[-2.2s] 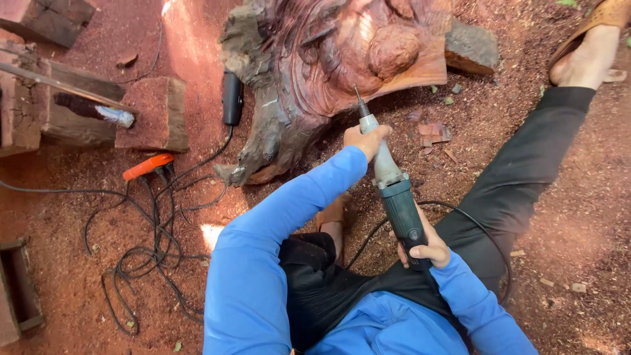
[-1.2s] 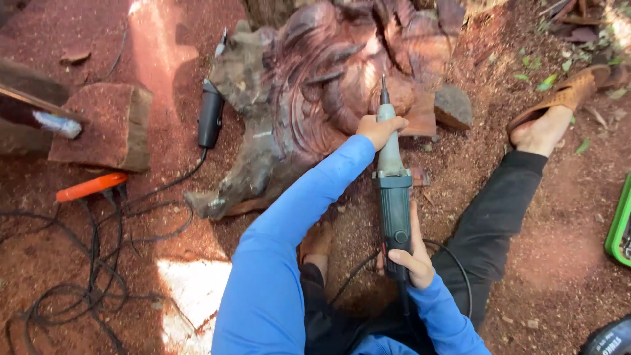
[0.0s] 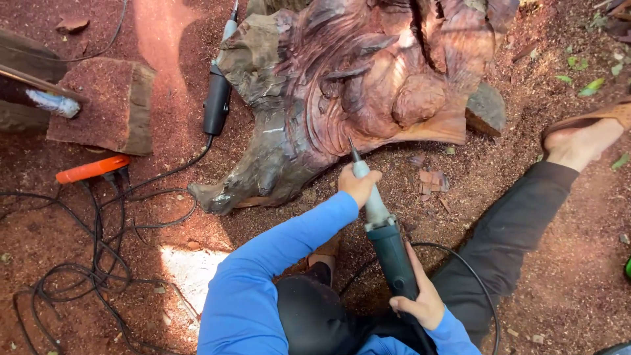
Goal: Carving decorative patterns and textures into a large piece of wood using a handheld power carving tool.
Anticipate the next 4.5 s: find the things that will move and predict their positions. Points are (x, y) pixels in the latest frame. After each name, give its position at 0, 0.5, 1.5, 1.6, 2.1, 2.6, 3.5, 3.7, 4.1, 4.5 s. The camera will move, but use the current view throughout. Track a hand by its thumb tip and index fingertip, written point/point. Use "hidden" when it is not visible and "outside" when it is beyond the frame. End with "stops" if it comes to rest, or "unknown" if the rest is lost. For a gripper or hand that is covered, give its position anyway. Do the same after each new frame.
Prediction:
teal and grey corded die grinder: (382, 229) (384, 230) (383, 233) (384, 233) (386, 235) (387, 233) (395, 230) (408, 235) (456, 239) (442, 240)
left hand: (376, 176)/(360, 168) (380, 177)/(355, 162) (378, 180)/(353, 162) (379, 181)/(353, 161) (380, 182)/(353, 158) (382, 182)/(352, 158) (393, 177)/(391, 175) (416, 191)/(407, 179) outside (424, 216)/(422, 219)
right hand: (397, 304)/(407, 244) (399, 305)/(408, 244) (398, 307)/(407, 247) (398, 308)/(408, 247) (400, 309)/(410, 249) (401, 310)/(412, 249) (416, 313)/(407, 252) (429, 320)/(392, 290) (466, 331)/(431, 292) (441, 323)/(440, 271)

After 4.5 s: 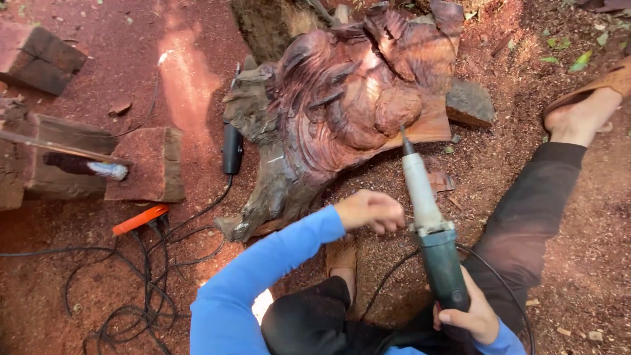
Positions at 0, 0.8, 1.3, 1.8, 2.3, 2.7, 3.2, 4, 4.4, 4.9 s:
teal and grey corded die grinder: (435, 235) (433, 197) (436, 200) (439, 202) (437, 203) (427, 204) (427, 215) (405, 211) stops
left hand: (399, 213)/(403, 216) (403, 149)/(404, 153) (408, 156)/(410, 148) (414, 155)/(409, 154) (414, 156)/(411, 154) (405, 158)/(399, 153) (411, 162)/(413, 159) (394, 158)/(400, 150) (390, 157)/(391, 151) (391, 158)/(394, 161)
right hand: (443, 317)/(439, 267) (470, 260)/(465, 197) (471, 263)/(467, 202) (470, 269)/(469, 208) (466, 268)/(468, 209) (456, 268)/(458, 211) (445, 279)/(459, 223) (415, 273)/(433, 222) stops

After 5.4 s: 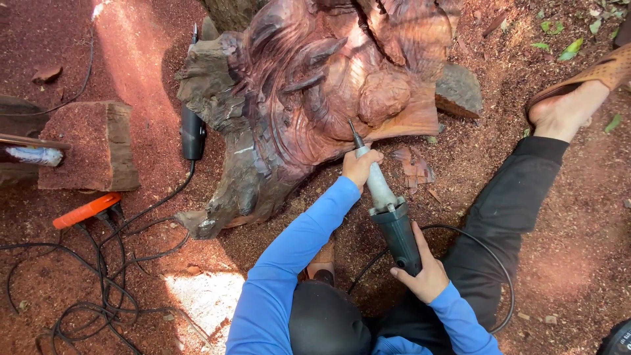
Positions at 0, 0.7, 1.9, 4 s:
left hand: (377, 155)/(379, 157) (382, 158)/(378, 143) (384, 161)/(382, 151) (270, 274)/(257, 278)

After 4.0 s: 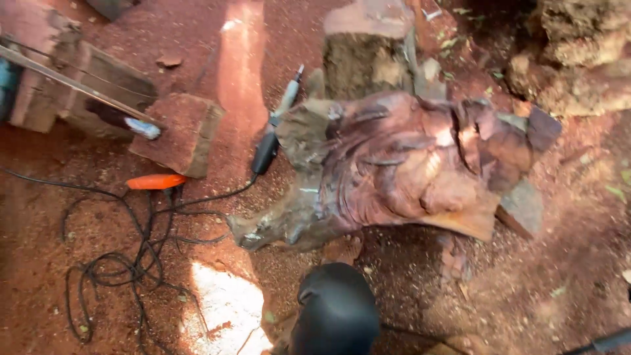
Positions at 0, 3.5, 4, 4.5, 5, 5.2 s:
teal and grey corded die grinder: hidden hidden hidden hidden (485, 242) (475, 214)

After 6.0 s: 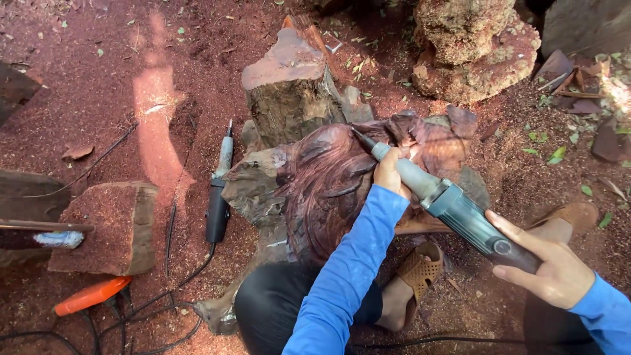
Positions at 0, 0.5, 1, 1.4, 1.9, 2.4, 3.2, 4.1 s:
right hand: (500, 276)/(489, 213) (504, 277)/(492, 215) (507, 279)/(495, 215) (511, 277)/(497, 214) (512, 276)/(498, 214) (504, 278)/(493, 212) (488, 287)/(486, 225) (487, 283)/(485, 223)

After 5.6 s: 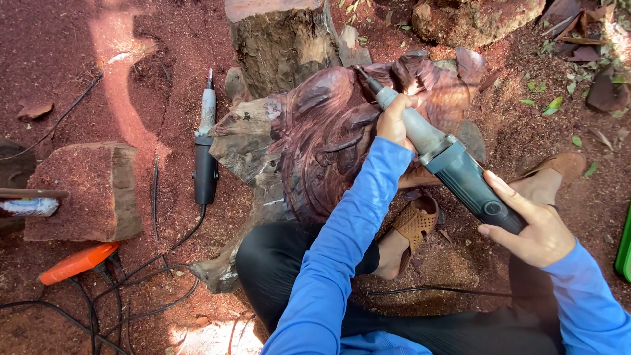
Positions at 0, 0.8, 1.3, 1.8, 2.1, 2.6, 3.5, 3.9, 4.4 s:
left hand: (409, 101)/(424, 94) (404, 97)/(408, 98) (406, 95)/(415, 89) (406, 93)/(413, 88) (407, 96)/(412, 93) (407, 100)/(408, 93) (409, 96)/(402, 88) (413, 94)/(411, 87) (400, 96)/(406, 93)
right hand: (487, 236)/(489, 176) (501, 231)/(496, 166) (504, 230)/(498, 165) (505, 229)/(499, 163) (508, 230)/(501, 163) (507, 233)/(501, 167) (506, 230)/(501, 168) (504, 229)/(509, 170) (496, 224)/(491, 162)

